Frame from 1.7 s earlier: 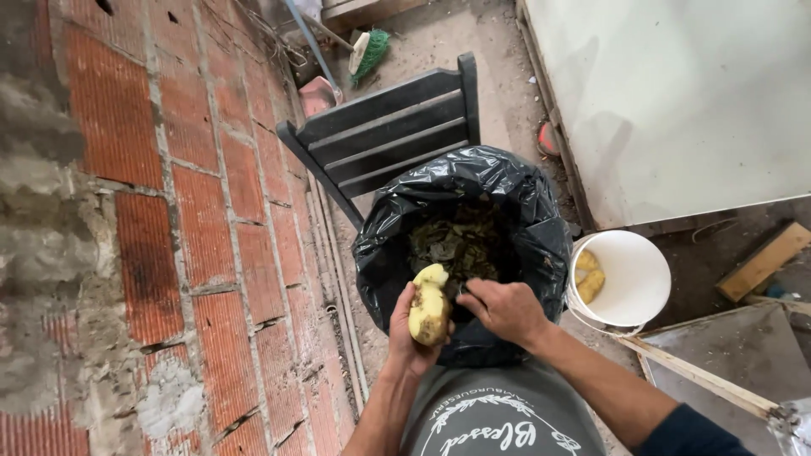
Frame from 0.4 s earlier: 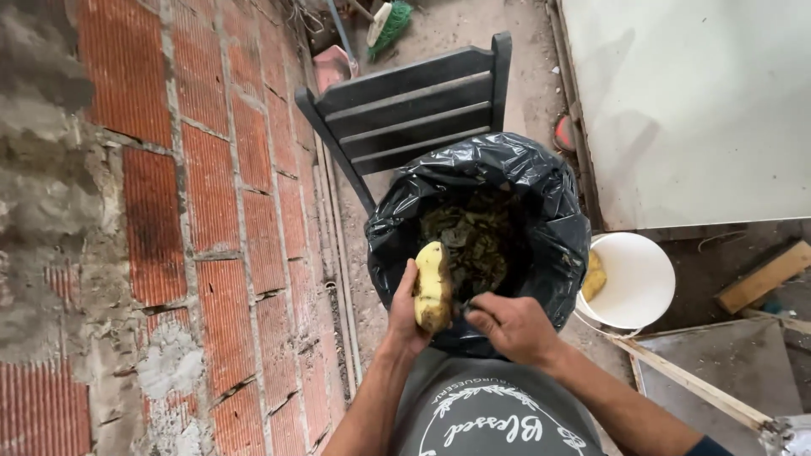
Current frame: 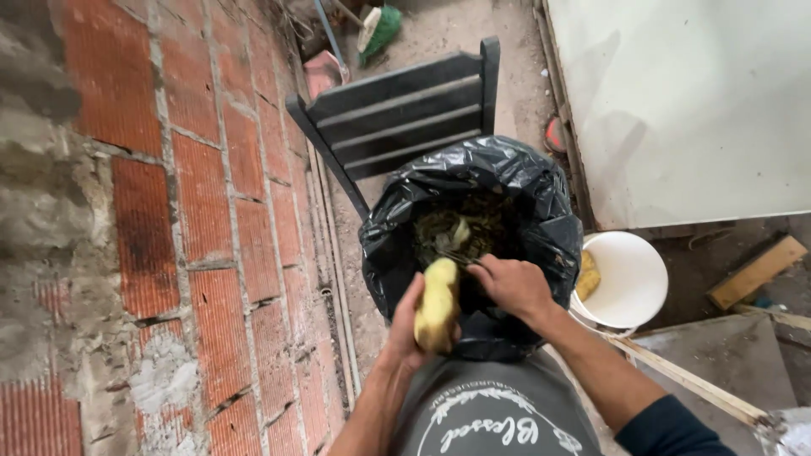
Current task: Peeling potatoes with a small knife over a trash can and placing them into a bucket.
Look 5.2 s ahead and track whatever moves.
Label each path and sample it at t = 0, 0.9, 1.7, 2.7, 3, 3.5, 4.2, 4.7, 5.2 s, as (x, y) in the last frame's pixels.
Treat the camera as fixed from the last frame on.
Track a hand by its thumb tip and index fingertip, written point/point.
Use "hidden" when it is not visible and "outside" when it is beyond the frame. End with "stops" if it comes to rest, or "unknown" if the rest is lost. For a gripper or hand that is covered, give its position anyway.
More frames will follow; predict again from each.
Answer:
large partly peeled potato: (437, 305) (456, 292) (441, 292) (435, 308) (437, 285) (442, 297) (440, 301) (426, 309) (438, 299)
small peeling knife: (463, 262) (475, 229) (454, 276) (470, 264) (450, 280) (474, 275) (468, 288) (478, 286) (481, 259)
left hand: (416, 273)/(453, 288) (424, 282)/(444, 280) (439, 304)/(444, 267) (430, 332)/(431, 270) (449, 315)/(424, 257) (453, 326)/(430, 260) (452, 313)/(425, 259) (430, 316)/(422, 264) (418, 298)/(450, 269)
right hand: (469, 273)/(486, 276) (490, 230)/(479, 244) (467, 290)/(478, 284) (481, 274)/(497, 275) (458, 292)/(468, 285) (482, 270)/(486, 276) (478, 287)/(474, 278) (484, 288)/(486, 290) (487, 265)/(496, 269)

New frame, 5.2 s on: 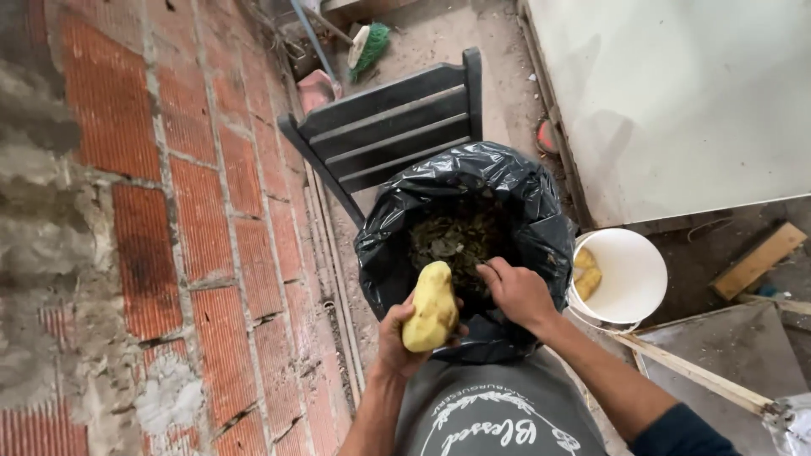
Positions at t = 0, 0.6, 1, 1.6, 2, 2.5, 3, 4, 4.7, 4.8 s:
large partly peeled potato: (431, 308) (422, 298) (426, 302) (424, 322) (416, 294) (422, 305) (419, 309) (426, 323) (417, 313) (420, 313)
small peeling knife: (474, 266) (458, 309) (464, 290) (458, 280) (430, 315) (445, 295) (470, 273) (444, 306) (459, 288) (454, 292)
left hand: (411, 307)/(442, 277) (404, 280)/(429, 277) (407, 279)/(440, 286) (404, 300)/(440, 301) (396, 275)/(423, 273) (403, 283)/(435, 287) (403, 292)/(438, 292) (412, 297)/(441, 305) (401, 284)/(430, 287) (403, 286)/(432, 290)
right hand: (480, 272)/(490, 275) (466, 308)/(472, 302) (477, 295)/(483, 293) (466, 285)/(477, 284) (450, 326)/(458, 309) (455, 309)/(461, 299) (480, 279)/(482, 280) (465, 316)/(474, 308) (468, 291)/(475, 291) (458, 299)/(464, 292)

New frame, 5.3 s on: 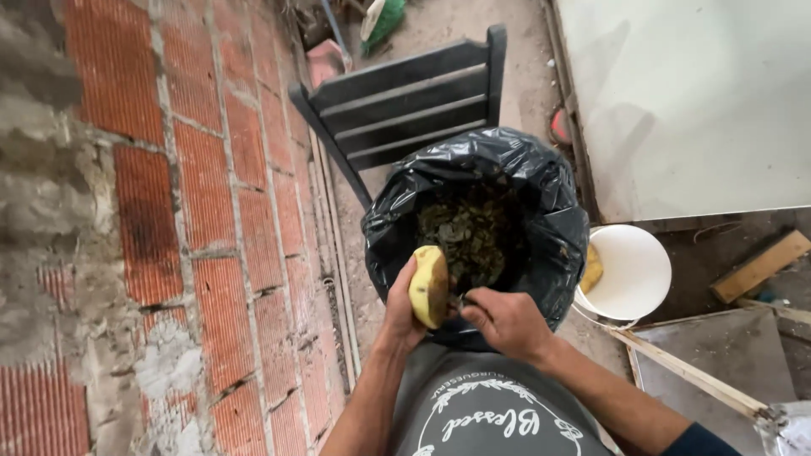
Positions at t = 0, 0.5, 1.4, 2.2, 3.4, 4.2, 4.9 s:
large partly peeled potato: (430, 288) (429, 292) (434, 292) (426, 290) (432, 291) (430, 294) (443, 298)
small peeling knife: (454, 303) (438, 294) (477, 276) (476, 286) (443, 294) (440, 284) (472, 271)
left hand: (412, 258)/(445, 264) (410, 262)/(438, 272) (415, 267)/(452, 270) (404, 265)/(442, 273) (406, 266)/(441, 268) (401, 274)/(437, 273) (415, 277)/(460, 279)
right hand: (465, 309)/(471, 299) (452, 308)/(465, 299) (488, 277)/(492, 282) (486, 279)/(490, 281) (458, 312)/(470, 302) (453, 300)/(468, 299) (479, 274)/(481, 278)

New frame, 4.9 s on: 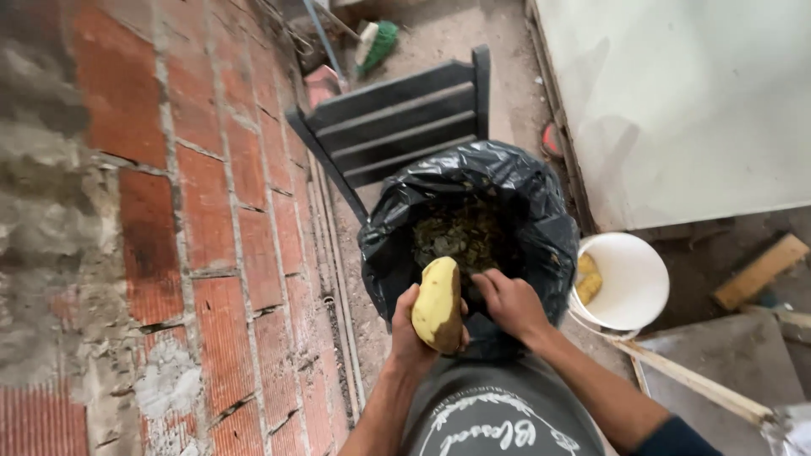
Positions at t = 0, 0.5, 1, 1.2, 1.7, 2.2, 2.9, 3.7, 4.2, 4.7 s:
large partly peeled potato: (438, 304) (435, 305) (441, 312) (435, 302) (436, 305) (440, 310) (424, 288) (445, 309) (427, 296) (420, 295)
small peeling knife: (468, 277) (474, 275) (475, 269) (471, 293) (471, 285) (455, 292) (476, 287) (464, 266) (440, 309) (435, 300)
left hand: (410, 285)/(455, 285) (419, 295)/(445, 277) (433, 312)/(452, 285) (440, 305)/(445, 274) (445, 318)/(443, 275) (447, 331)/(447, 281) (418, 283)/(432, 261) (420, 290)/(458, 290) (402, 280)/(437, 282) (396, 284)/(429, 280)
right hand: (474, 280)/(477, 284) (484, 279)/(489, 282) (481, 280)/(496, 281) (479, 297)/(487, 292) (483, 285)/(485, 279) (474, 302)/(477, 286) (486, 289)/(489, 282) (473, 276)/(486, 277) (460, 323)/(464, 306) (451, 315)/(459, 302)

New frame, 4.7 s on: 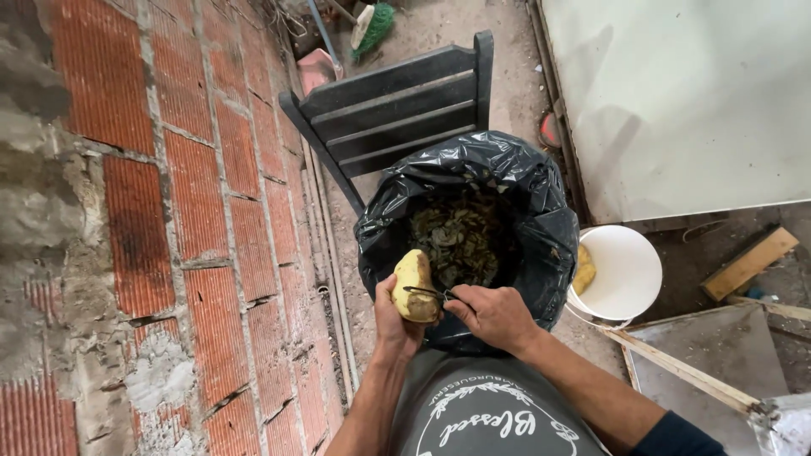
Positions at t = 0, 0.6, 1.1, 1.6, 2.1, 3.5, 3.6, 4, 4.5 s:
large partly peeled potato: (416, 288) (414, 290) (411, 291) (426, 295) (426, 286) (425, 282) (424, 285) (435, 296) (432, 285)
small peeling knife: (431, 293) (430, 286) (427, 286) (461, 270) (444, 276) (472, 270) (456, 296) (475, 246) (464, 264)
left hand: (391, 275)/(425, 272) (389, 280)/(419, 275) (384, 280)/(414, 274) (397, 275)/(435, 275) (409, 268)/(432, 255) (406, 269)/(441, 268) (404, 267)/(438, 266) (417, 280)/(449, 281) (448, 307)/(423, 259)
right hand: (447, 308)/(455, 295) (444, 301)/(457, 297) (442, 299)/(457, 300) (467, 276)/(479, 283) (459, 294)/(467, 287) (482, 267)/(484, 266) (468, 297)/(471, 296) (479, 255)/(491, 261) (475, 274)/(480, 272)

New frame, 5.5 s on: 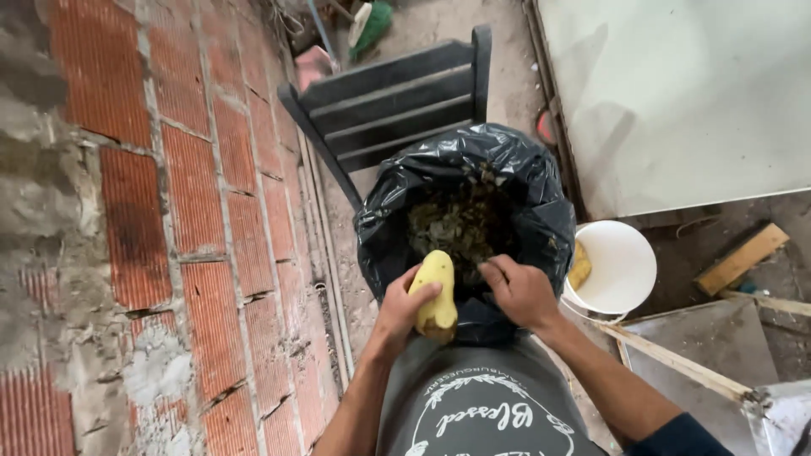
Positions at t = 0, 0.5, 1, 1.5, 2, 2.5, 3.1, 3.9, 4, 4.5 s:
large partly peeled potato: (436, 295) (437, 306) (434, 279) (455, 310) (441, 305) (430, 285) (431, 304) (430, 292) (430, 307) (431, 313)
small peeling knife: (474, 263) (451, 281) (479, 263) (469, 257) (466, 265) (456, 275) (465, 279) (446, 270) (462, 271) (470, 277)
left hand: (437, 291)/(439, 272) (438, 290)/(446, 283) (435, 289)/(412, 261) (467, 332)/(451, 268) (452, 305)/(447, 277) (448, 306)/(422, 265) (450, 308)/(422, 270) (439, 304)/(431, 273) (440, 306)/(436, 280) (428, 302)/(443, 292)
right hand: (485, 272)/(491, 272) (466, 295)/(475, 280) (484, 262)/(479, 289) (479, 252)/(470, 273) (474, 271)/(483, 269) (462, 290)/(466, 282) (467, 277)/(475, 279) (463, 296)/(463, 291) (464, 280)/(473, 279) (472, 279)/(482, 283)

